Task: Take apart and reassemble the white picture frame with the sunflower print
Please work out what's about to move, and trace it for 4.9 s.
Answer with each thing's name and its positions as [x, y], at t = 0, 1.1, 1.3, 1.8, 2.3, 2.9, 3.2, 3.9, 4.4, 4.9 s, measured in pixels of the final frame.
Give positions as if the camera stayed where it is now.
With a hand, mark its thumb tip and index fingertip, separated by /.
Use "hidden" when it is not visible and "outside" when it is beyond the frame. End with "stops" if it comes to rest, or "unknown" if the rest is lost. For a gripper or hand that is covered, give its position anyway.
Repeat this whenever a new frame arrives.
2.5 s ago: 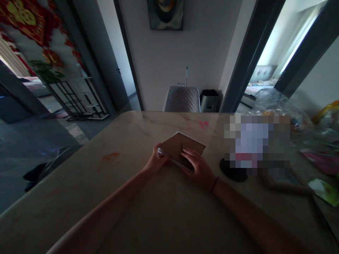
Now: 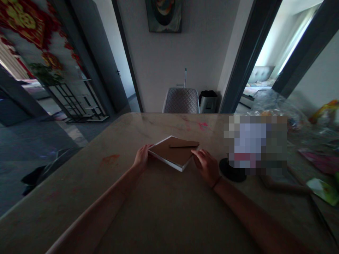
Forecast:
white picture frame: [173, 153] [175, 158] [175, 158] [176, 159] [175, 160] [168, 156] [165, 156] [163, 157] [151, 156] [152, 156]
brown backing board with stand: [173, 152] [175, 157] [175, 158] [176, 158] [177, 160] [182, 155] [178, 155] [176, 157] [183, 156] [178, 156]
sunflower print: hidden hidden hidden hidden hidden [159, 155] [155, 155] [153, 156] [151, 155] [150, 156]
left hand: [152, 144]/[156, 146] [156, 154]/[155, 157] [155, 154]/[154, 157] [156, 154]/[155, 157] [157, 155]/[156, 157] [151, 151]/[150, 153] [149, 149]/[149, 148] [153, 150]/[150, 146] [138, 147]/[139, 146] [138, 147]/[139, 145]
right hand: [195, 157]/[190, 151] [199, 152]/[197, 147] [197, 151]/[195, 148] [192, 153]/[194, 148] [193, 152]/[194, 148] [200, 149]/[201, 146] [197, 152]/[200, 145] [196, 154]/[196, 149] [202, 150]/[202, 148] [198, 151]/[199, 148]

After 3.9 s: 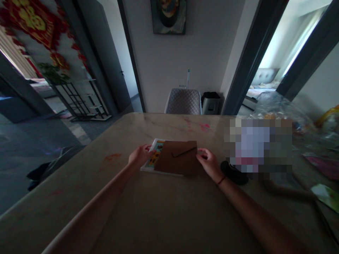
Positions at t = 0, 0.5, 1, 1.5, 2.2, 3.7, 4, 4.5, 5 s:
white picture frame: [164, 157] [153, 156] [154, 156] [154, 156] [153, 156] [155, 161] [160, 162] [159, 161] [158, 166]
brown backing board with stand: [177, 157] [185, 157] [179, 157] [183, 156] [198, 152] stops
sunflower print: [155, 156] [152, 155] [152, 155] [153, 155] [154, 156] [155, 160] [160, 161] [159, 161] [158, 166]
left hand: [154, 150]/[152, 146] [140, 146]/[141, 145] [140, 146]/[141, 145] [140, 146]/[141, 145] [140, 146]/[141, 145] [143, 151]/[143, 146] [145, 151]/[146, 150] [153, 152]/[149, 145] [154, 157]/[150, 148]
right hand: [198, 155]/[198, 150] [203, 151]/[204, 149] [199, 152]/[201, 149] [181, 174]/[178, 160] [194, 160]/[196, 151] [197, 158]/[197, 150] stops

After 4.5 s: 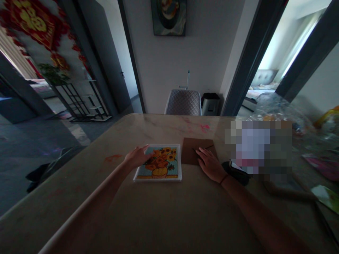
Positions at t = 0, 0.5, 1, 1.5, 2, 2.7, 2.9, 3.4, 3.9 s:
white picture frame: [159, 162] [158, 167] [158, 166] [158, 169] stops
left hand: [153, 153]/[149, 145] [154, 158]/[150, 149] [154, 158]/[151, 150] [155, 159]/[151, 150] [155, 160]/[151, 149] [156, 160]/[155, 152] [156, 160]/[154, 152] [154, 151]/[152, 145] [154, 141]/[157, 139]
right hand: [199, 159]/[196, 151] [199, 159]/[195, 151] [199, 159]/[196, 151] [199, 159]/[195, 151] [199, 160]/[196, 152] [199, 160]/[196, 152] [199, 160]/[196, 152] [199, 160]/[196, 153] [181, 155]/[178, 151]

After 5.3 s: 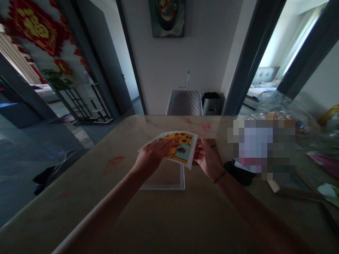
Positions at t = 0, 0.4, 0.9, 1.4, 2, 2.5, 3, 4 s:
sunflower print: [171, 147] [170, 136] [172, 145] [175, 146] [165, 165] [162, 167] [161, 170] [161, 170]
left hand: [163, 150]/[175, 144] [167, 140]/[167, 135] [160, 134]/[163, 133] [157, 140]/[158, 141] [148, 163]/[147, 166] [144, 168]/[145, 170] [143, 174]/[141, 178] [147, 174]/[146, 168]
right hand: [200, 138]/[193, 146] [196, 142]/[187, 143] [187, 152]/[186, 148] [190, 151]/[188, 149] [185, 158]/[184, 155] [184, 161]/[185, 158] [183, 160]/[183, 158] [183, 167]/[178, 166]

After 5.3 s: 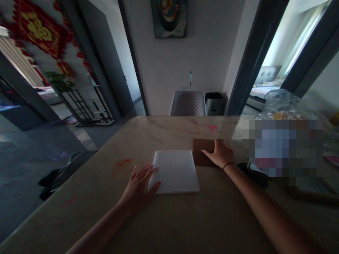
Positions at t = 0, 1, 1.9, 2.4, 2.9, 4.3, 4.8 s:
brown backing board with stand: [211, 152] [209, 152] [182, 143] [171, 160] [174, 163] [183, 171] [184, 172]
left hand: [158, 183]/[158, 170] [156, 181]/[158, 170] [157, 182]/[158, 170] [150, 170]/[149, 161] [148, 176]/[149, 177] [171, 195]/[166, 174] [172, 197]/[169, 177]
right hand: [203, 150]/[217, 141] [209, 144]/[207, 146] [184, 139]/[188, 144] [178, 153]/[174, 156] [178, 157]/[176, 155] [190, 154]/[190, 153] [192, 159]/[193, 153]

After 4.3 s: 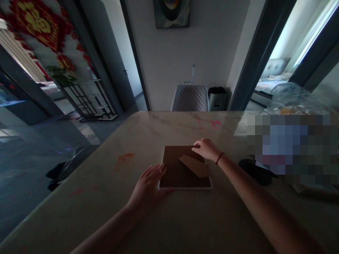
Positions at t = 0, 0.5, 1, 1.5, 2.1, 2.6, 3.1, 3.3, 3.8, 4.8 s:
left hand: [173, 190]/[167, 169] [173, 191]/[170, 172] [174, 192]/[170, 173] [174, 193]/[170, 170] [176, 196]/[172, 171] [178, 196]/[173, 165] stops
right hand: [192, 149]/[192, 148] [193, 154]/[195, 149] [193, 157]/[191, 149] [189, 152]/[193, 148] [186, 155]/[191, 150] [186, 155]/[189, 149] [195, 147]/[192, 148] [198, 149]/[198, 150] [197, 151]/[199, 151] [192, 148]/[200, 151]

